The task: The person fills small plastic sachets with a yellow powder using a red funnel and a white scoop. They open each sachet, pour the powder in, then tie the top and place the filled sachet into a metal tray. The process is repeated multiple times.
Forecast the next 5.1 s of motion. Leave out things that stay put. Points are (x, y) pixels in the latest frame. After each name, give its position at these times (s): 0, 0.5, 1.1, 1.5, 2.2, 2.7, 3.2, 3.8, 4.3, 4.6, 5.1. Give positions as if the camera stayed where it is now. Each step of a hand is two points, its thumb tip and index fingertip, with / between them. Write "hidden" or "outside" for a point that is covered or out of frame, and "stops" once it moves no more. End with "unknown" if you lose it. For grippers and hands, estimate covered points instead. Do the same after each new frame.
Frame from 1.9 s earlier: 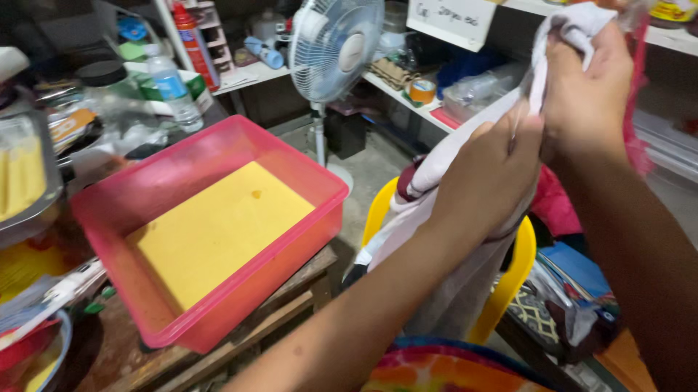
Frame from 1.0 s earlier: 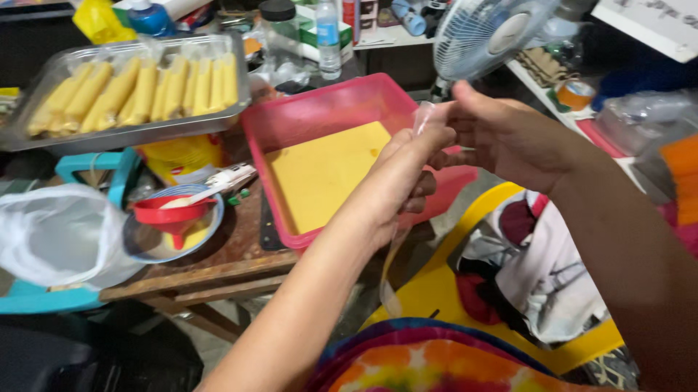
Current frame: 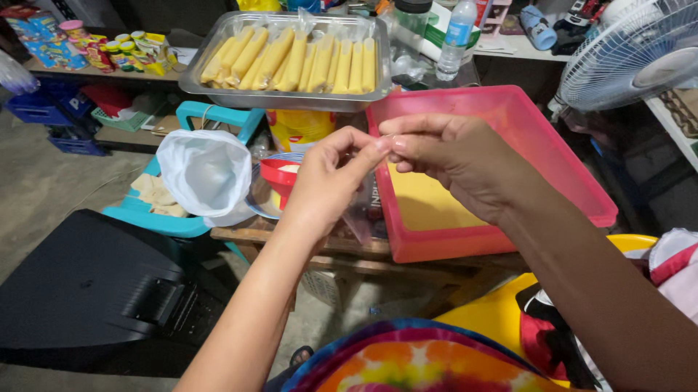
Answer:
clear plastic sachet: (360, 212) (351, 182) (324, 211) (321, 211) (324, 237) (344, 207) (353, 204) (348, 219) (335, 221) (294, 217) (243, 235)
left hand: (381, 145)/(383, 156) (343, 147)/(344, 148) (319, 179)/(318, 180) (313, 180)/(313, 186) (322, 209)/(318, 213) (338, 202)/(331, 218) (346, 176)/(324, 172) (344, 206)/(348, 200) (326, 209)/(330, 200) (284, 199)/(284, 188) (237, 216)/(236, 201)
right hand: (409, 139)/(397, 141) (370, 146)/(360, 154) (336, 175)/(328, 181) (334, 177)/(326, 183) (332, 205)/(324, 211) (349, 203)/(354, 204) (358, 177)/(354, 184) (352, 198)/(354, 193) (341, 177)/(340, 181) (328, 175)/(331, 180) (294, 188)/(297, 178)

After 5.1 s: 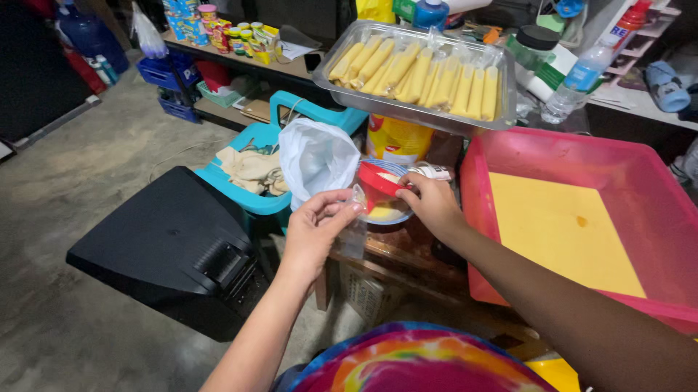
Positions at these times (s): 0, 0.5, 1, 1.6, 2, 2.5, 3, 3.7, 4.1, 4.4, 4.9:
clear plastic sachet: (354, 226) (365, 228) (362, 233) (367, 227) (374, 227) (370, 216) (371, 207) (360, 230) (384, 218) (381, 216) (435, 221)
red funnel: (378, 182) (394, 175) (412, 152) (418, 126) (422, 125) (425, 122) (429, 113) (438, 103) (441, 100) (445, 115) (479, 125)
white scoop: (390, 179) (401, 168) (420, 142) (430, 113) (430, 112) (433, 109) (440, 96) (443, 85) (449, 89) (454, 92) (477, 109)
left hand: (356, 207)/(353, 193) (369, 191)/(367, 178) (371, 189)/(367, 181) (379, 185)/(374, 173) (386, 176)/(382, 166) (384, 167)/(382, 152) (386, 158)/(379, 132) (386, 151)/(383, 140) (394, 158)/(397, 139) (400, 150)/(408, 145) (449, 174)/(446, 169)
right hand: (398, 192)/(401, 184) (412, 189)/(414, 181) (443, 165)/(443, 158) (461, 139)/(456, 135) (461, 140)/(454, 135) (467, 145)/(463, 136) (478, 125)/(473, 117) (487, 121)/(484, 109) (490, 114)/(477, 109) (497, 123)/(486, 115) (525, 141)/(517, 130)

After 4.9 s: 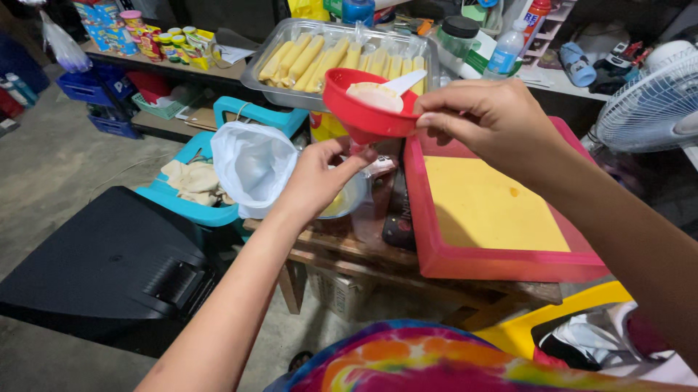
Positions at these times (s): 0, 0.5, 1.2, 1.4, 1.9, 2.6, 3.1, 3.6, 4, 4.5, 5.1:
clear plastic sachet: (365, 207) (396, 223) (396, 255) (415, 252) (422, 253) (439, 254) (445, 263) (436, 263) (452, 258) (441, 257) (444, 267)
red funnel: (371, 107) (423, 141) (459, 165) (476, 158) (489, 154) (507, 144) (512, 146) (510, 142) (520, 146) (510, 152) (519, 147)
white scoop: (384, 94) (426, 135) (534, 173) (550, 206) (542, 169) (544, 161) (538, 166) (532, 170) (531, 182) (525, 151) (557, 167)
left hand: (371, 159)/(370, 155) (411, 183)/(412, 176) (457, 201)/(455, 211) (476, 196)/(465, 205) (489, 191)/(482, 195) (502, 182)/(495, 189) (505, 187)/(497, 196) (499, 184)/(493, 190) (511, 186)/(496, 193) (503, 188)/(492, 200) (506, 191)/(493, 192)
right hand: (424, 119)/(417, 109) (460, 77)/(455, 110) (566, 189)/(554, 191) (563, 212)/(569, 228) (559, 186)/(562, 183) (555, 172)/(561, 169) (468, 176)/(456, 170) (547, 176)/(549, 179) (529, 167)/(539, 169) (536, 170)/(529, 167) (575, 178)/(587, 177)

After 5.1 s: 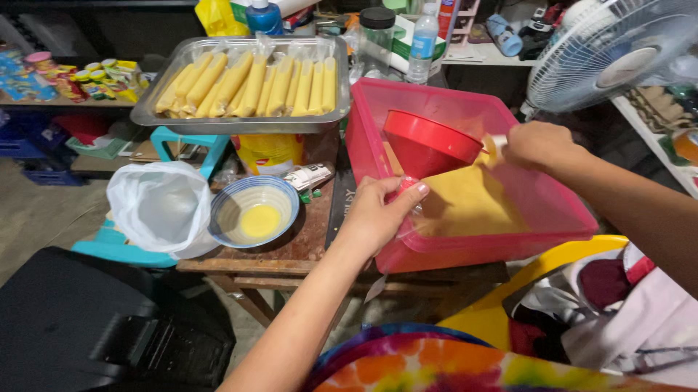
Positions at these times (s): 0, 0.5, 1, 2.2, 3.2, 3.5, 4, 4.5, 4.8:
clear plastic sachet: (378, 281) (381, 279) (380, 274) (377, 283) (337, 237) (334, 229) (318, 223) (313, 226) (306, 225)
red funnel: (430, 144) (436, 142) (434, 139) (415, 159) (332, 145) (323, 139) (304, 143) (288, 138) (286, 137)
white scoop: (492, 148) (501, 208) (486, 165) (463, 127) (301, 125) hidden (57, 182) hidden hidden
left hand: (425, 191)/(417, 193) (429, 188)/(421, 189) (428, 186)/(416, 189) (408, 202)/(402, 204) (344, 183)/(343, 182) (339, 176)/(337, 172) (325, 179)/(321, 164) (314, 174)/(319, 165) (310, 174)/(319, 165)
right hand: (510, 157)/(522, 153) (511, 196)/(513, 204) (504, 176)/(496, 180) (481, 141)/(473, 148) (434, 99)/(425, 125) (393, 109)/(396, 130) (355, 119)/(368, 112) (338, 131)/(345, 120) (339, 87)/(345, 125)

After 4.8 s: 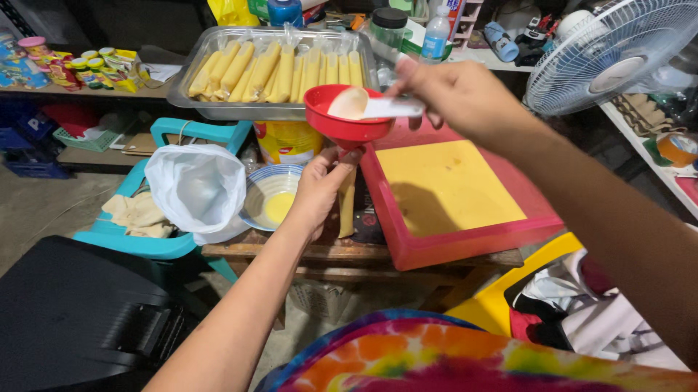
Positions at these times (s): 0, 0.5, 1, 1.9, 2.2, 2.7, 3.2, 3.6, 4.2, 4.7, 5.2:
clear plastic sachet: (347, 205) (329, 210) (325, 208) (285, 233) (284, 228) (324, 199) (343, 173) (365, 142) (347, 100) (345, 122) (342, 137)
red funnel: (348, 117) (330, 127) (324, 119) (293, 162) (288, 173) (267, 214) stops
white scoop: (358, 106) (281, 113) (268, 96) (269, 181) (280, 214) stops
left hand: (354, 155)/(359, 149) (338, 172)/(343, 164) (335, 177)/(338, 172) (296, 189)/(302, 185) (293, 175)/(296, 180) (343, 158)/(340, 158) (343, 99)/(374, 118) (376, 83)/(379, 107) (302, 46)/(303, 41) (298, 69)/(309, 75) (293, 95)/(306, 98)
right hand: (407, 70)/(401, 107) (374, 118)/(368, 132) (371, 108)/(365, 124) (327, 158)/(322, 165) (304, 181)/(299, 177) (325, 87)/(319, 81) (362, 71)/(353, 75) (407, 1)/(399, 10) (388, 119)/(359, 144) (386, 138)/(355, 154) (370, 169)/(365, 161)

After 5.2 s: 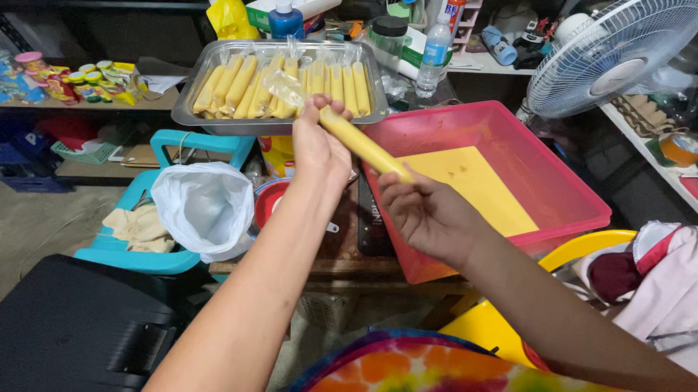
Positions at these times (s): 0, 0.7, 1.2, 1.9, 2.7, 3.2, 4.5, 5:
clear plastic sachet: (360, 144) (348, 182) (351, 182) (361, 193) (357, 184) (363, 174) (346, 61) (342, 62)
left hand: (307, 103)/(321, 105) (352, 120)/(365, 128) (361, 114)/(376, 129) (374, 149)/(379, 154) (362, 130)/(374, 139) (358, 115)/(366, 118) outside outside
right hand: (393, 177)/(386, 168) (388, 147)/(392, 131) (398, 92)/(390, 90) (369, 136)/(371, 136) (374, 137)/(376, 132) (366, 116)/(366, 116) outside outside/(352, 2)

